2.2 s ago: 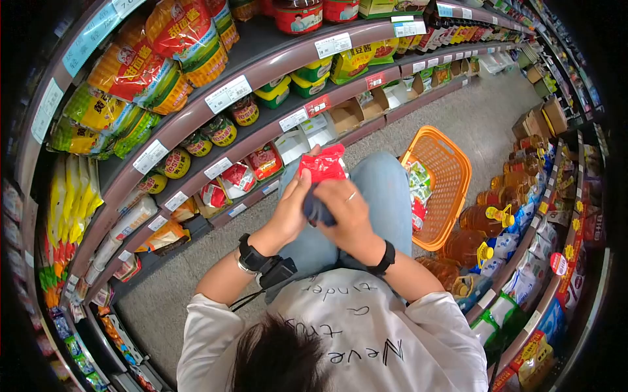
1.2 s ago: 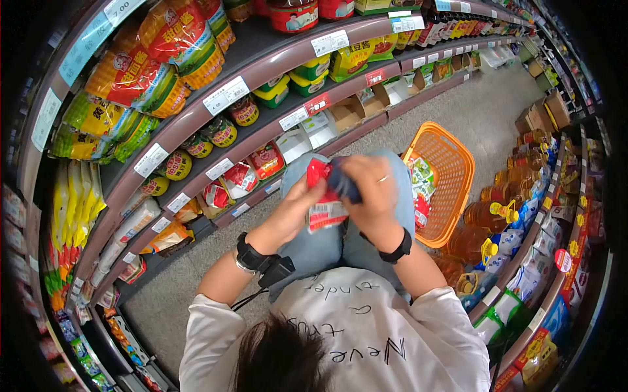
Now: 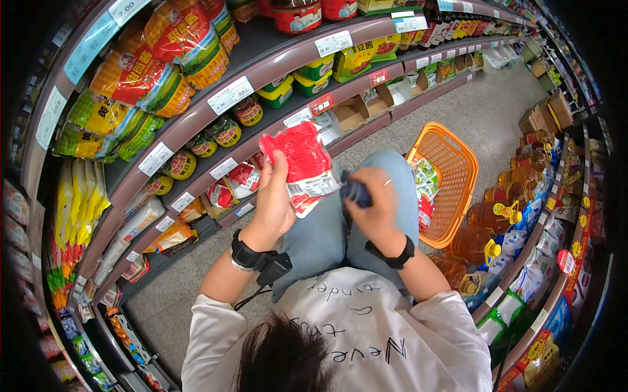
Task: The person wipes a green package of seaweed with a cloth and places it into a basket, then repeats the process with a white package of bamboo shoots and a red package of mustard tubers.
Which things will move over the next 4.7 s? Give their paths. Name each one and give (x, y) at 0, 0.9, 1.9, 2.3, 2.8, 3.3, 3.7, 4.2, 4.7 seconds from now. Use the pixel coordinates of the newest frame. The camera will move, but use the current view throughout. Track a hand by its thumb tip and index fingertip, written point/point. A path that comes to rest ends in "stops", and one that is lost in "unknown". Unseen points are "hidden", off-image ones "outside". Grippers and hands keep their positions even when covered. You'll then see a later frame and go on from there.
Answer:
dark blue cloth: (355, 191) (340, 198) (329, 203) (331, 207) (352, 177) (348, 183) (346, 205) (371, 182) (361, 180)
red mustard tuber packet: (301, 167) (332, 172) (336, 162) (341, 164) (338, 174) (337, 184) (338, 181) (323, 188) (327, 192)
left hand: (273, 150)/(295, 135) (302, 152)/(343, 161) (304, 157)/(343, 155) (308, 161)/(344, 157) (327, 180)/(334, 162) (343, 210)/(343, 169) (334, 201)/(332, 171) (316, 193)/(323, 176) (325, 200)/(323, 173)
right hand: (349, 197)/(354, 177) (345, 201)/(340, 180) (334, 211)/(327, 190) (336, 214)/(330, 191) (355, 184)/(358, 161) (348, 193)/(349, 167) (349, 209)/(344, 189) (355, 178)/(360, 167) (351, 180)/(356, 161)

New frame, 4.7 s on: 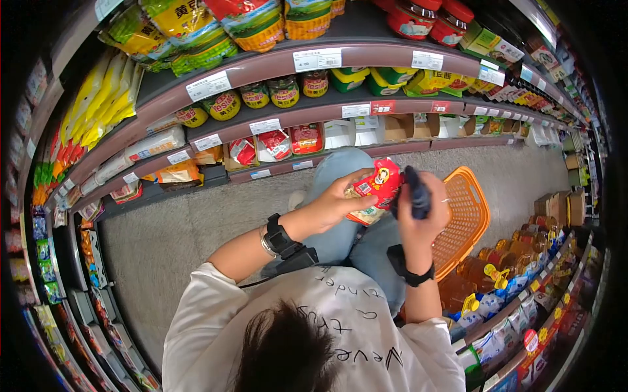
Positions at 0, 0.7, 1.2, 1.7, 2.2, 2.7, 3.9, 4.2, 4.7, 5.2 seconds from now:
dark blue cloth: (416, 194) (396, 213) (479, 244) (443, 244) (483, 209) (389, 152) (371, 162) (365, 155) (362, 152) (364, 174)
red mustard tuber packet: (375, 191) (370, 186) (471, 209) (434, 229) hidden hidden hidden hidden hidden hidden
left hand: (373, 198)/(376, 172) (355, 174)/(371, 175) (404, 197)/(416, 186) (293, 136)/(304, 130) (274, 147)/(277, 147) (272, 139)/(272, 142) (265, 152)/(257, 140) (280, 154)/(271, 135) (283, 155)/(272, 137) (278, 145)/(306, 153)
right hand: (405, 190)/(420, 175) (376, 206)/(392, 196) (480, 228)/(482, 228) (444, 233)/(446, 237) (486, 194)/(490, 194) (375, 147)/(392, 139) (358, 159)/(373, 150) (354, 154)/(368, 143) (349, 150)/(363, 141) (353, 170)/(367, 161)

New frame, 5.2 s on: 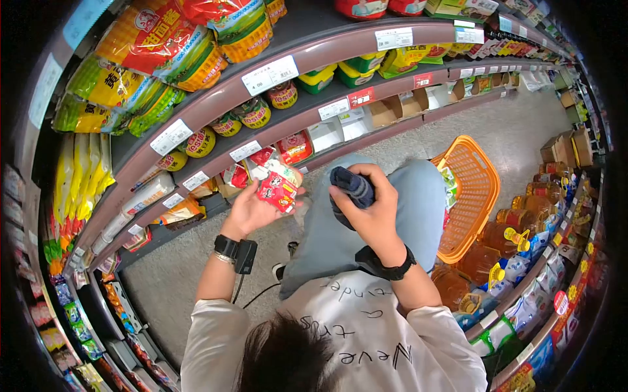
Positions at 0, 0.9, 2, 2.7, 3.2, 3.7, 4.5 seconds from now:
dark blue cloth: (350, 190) (402, 219) (397, 214) (409, 205) (428, 205) (419, 211) (420, 209)
red mustard tuber packet: (279, 186) (364, 211) (366, 196) (369, 201) (381, 204) (384, 200) (382, 185)
left hand: (257, 175)/(290, 172) (367, 224)/(370, 206) (377, 183)/(377, 178) (386, 204)/(382, 191) (384, 182)/(388, 185) (383, 181)/(391, 182) (378, 188)/(384, 178)
right hand: (337, 189)/(350, 175) (373, 237)/(384, 213) (372, 215)/(375, 209) (387, 201)/(394, 191) (406, 194)/(415, 187) (394, 206)/(401, 197) (397, 203)/(408, 194)

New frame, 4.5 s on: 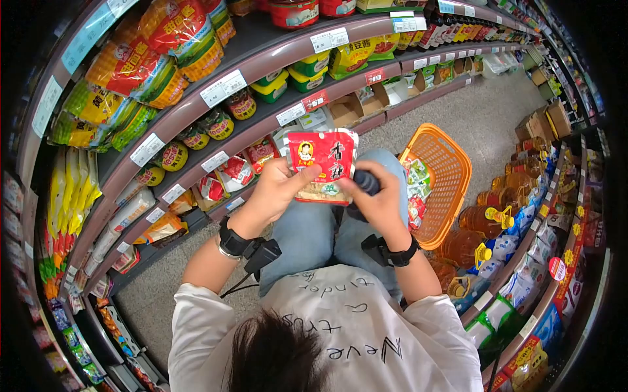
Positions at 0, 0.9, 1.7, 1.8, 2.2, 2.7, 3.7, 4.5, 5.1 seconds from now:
dark blue cloth: (364, 184) (338, 179) (345, 169) (321, 192) (334, 183) (390, 156) (328, 204) (348, 191) (352, 185)
red mustard tuber packet: (322, 167) (316, 147) (328, 170) (333, 158) (336, 166) (338, 176) (335, 164) (335, 175) (341, 195)
left hand: (316, 168)/(324, 161) (302, 148)/(322, 141) (309, 161)/(338, 160) (304, 161)/(332, 161) (314, 173)/(333, 163) (305, 160)/(333, 155) (322, 154)/(346, 153) (307, 153)/(351, 157) (325, 161)/(356, 156)
right hand: (340, 181)/(350, 172) (344, 187)/(340, 165) (340, 180)/(345, 153) (321, 200)/(320, 177) (336, 192)/(337, 165) (386, 155)/(398, 137) (338, 216)/(331, 193) (347, 199)/(346, 177) (355, 192)/(359, 168)

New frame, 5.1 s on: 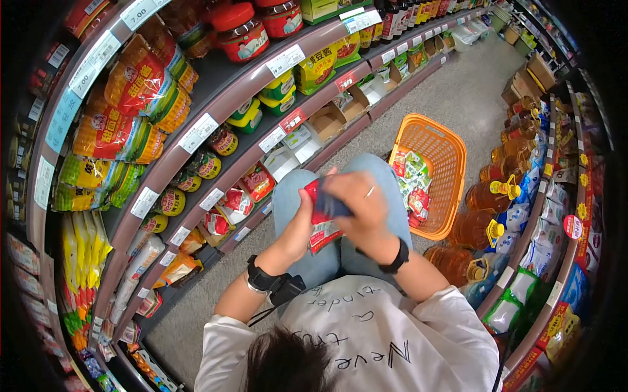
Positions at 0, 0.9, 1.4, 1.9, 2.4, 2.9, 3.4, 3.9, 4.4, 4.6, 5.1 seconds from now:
dark blue cloth: (331, 201) (330, 203) (328, 208) (328, 218) (329, 211) (352, 183) (324, 220) (337, 198) (322, 209) (336, 191) (352, 195)
red mustard tuber packet: (323, 213) (316, 201) (317, 197) (308, 185) (298, 177) (291, 191) (299, 204) (299, 194) (302, 197) (301, 201) (301, 208)
left hand: (298, 185)/(332, 170) (286, 174)/(331, 171) (286, 175)/(328, 173) (272, 170)/(322, 159) (257, 167)/(309, 147) (293, 192)/(291, 157) (299, 201)/(323, 171) (257, 182)/(311, 170) (267, 187)/(319, 175) (263, 191)/(316, 179) (274, 198)/(324, 175)
right hand: (337, 206)/(332, 184) (334, 206)/(329, 186) (334, 216)/(329, 197) (331, 222)/(325, 204) (330, 219)/(326, 199) (347, 192)/(348, 170) (318, 221)/(319, 202) (337, 209)/(331, 183) (324, 218)/(319, 196) (331, 203)/(329, 180) (343, 207)/(346, 183)

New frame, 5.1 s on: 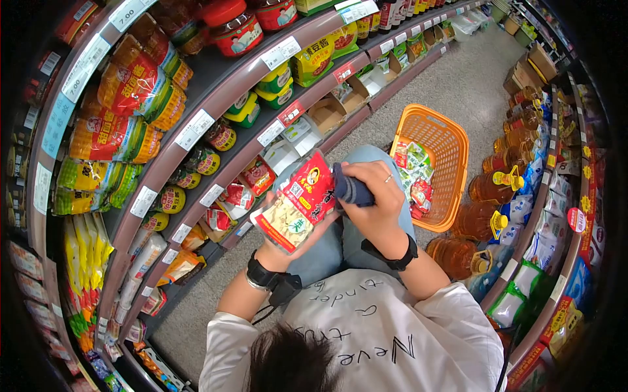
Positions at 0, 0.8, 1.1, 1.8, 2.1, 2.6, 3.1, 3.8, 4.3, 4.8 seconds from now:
dark blue cloth: (351, 188) (353, 205) (365, 195) (376, 183) (363, 187) (332, 217) (369, 189) (462, 188) (433, 194) (438, 167)
red mustard tuber packet: (299, 202) (290, 197) (309, 201) (327, 202) (326, 201) (323, 192) (329, 197) (436, 164) (414, 188) hidden
left hand: (270, 193)/(322, 167) (250, 176)/(315, 144) (281, 193)/(312, 155) (324, 201)/(321, 173) (326, 198)/(324, 176) (315, 179)/(327, 159) (299, 172)/(330, 156) (375, 159)/(390, 155) (221, 189)/(230, 173) (230, 217)/(238, 212)
right hand: (343, 201)/(345, 175) (352, 211)/(350, 189) (357, 197)/(361, 174) (362, 181)/(365, 170) (360, 185)/(363, 169) (336, 223)/(330, 198) (365, 198)/(374, 171) (450, 172)/(450, 173) (427, 178)/(432, 187) (435, 149)/(435, 148)

